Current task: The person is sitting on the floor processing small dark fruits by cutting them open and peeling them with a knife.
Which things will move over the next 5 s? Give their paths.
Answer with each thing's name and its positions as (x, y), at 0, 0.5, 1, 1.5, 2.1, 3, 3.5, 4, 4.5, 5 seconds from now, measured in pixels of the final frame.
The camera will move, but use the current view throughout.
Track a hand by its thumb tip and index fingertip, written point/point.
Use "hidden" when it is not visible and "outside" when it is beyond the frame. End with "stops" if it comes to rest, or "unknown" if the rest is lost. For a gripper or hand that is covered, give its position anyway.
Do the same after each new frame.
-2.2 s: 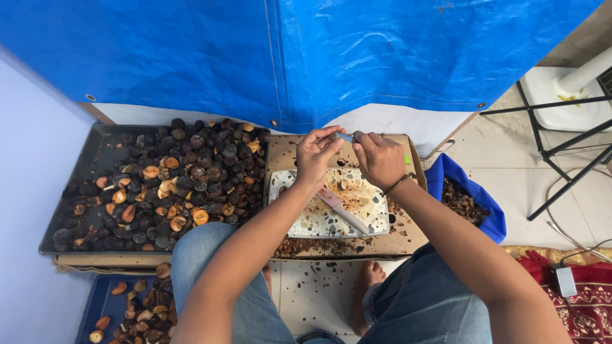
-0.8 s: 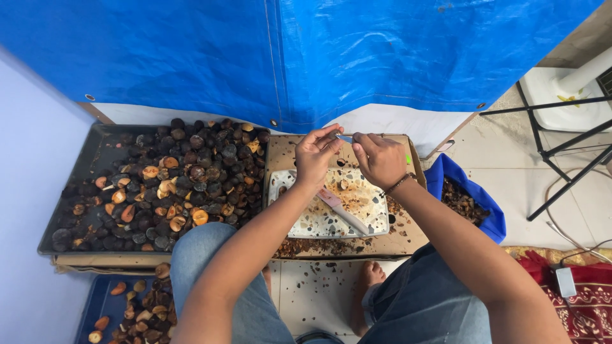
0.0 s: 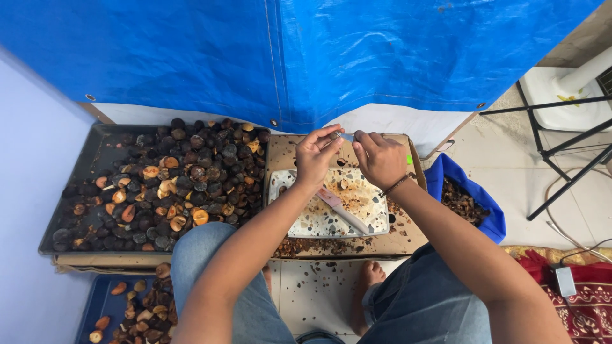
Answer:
small knife with green handle: (351, 138) (355, 134) (364, 151) (364, 148) (365, 142) (351, 140) stops
small dark fruit: (338, 135) (340, 133) (348, 137) (350, 138) (352, 141) (344, 139) stops
left hand: (344, 140)/(337, 128) (345, 139)/(340, 123) (350, 142)/(346, 123) (351, 144)/(348, 129) (356, 151)/(350, 131) (352, 146)/(345, 123) (351, 146)/(346, 126) (352, 147)/(345, 125) (352, 145)/(347, 129) (353, 146)/(349, 132)
right hand: (354, 142)/(356, 135) (359, 140)/(358, 134) (350, 147)/(350, 134) (354, 142)/(353, 138) (366, 142)/(364, 136) (353, 144)/(357, 139) stops

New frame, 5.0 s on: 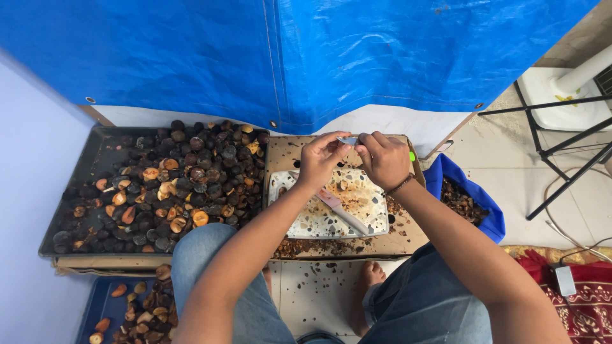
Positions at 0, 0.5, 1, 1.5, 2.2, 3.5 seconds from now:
right hand: (354, 145)/(359, 138) (368, 140)/(362, 139) (358, 145)/(358, 143) stops

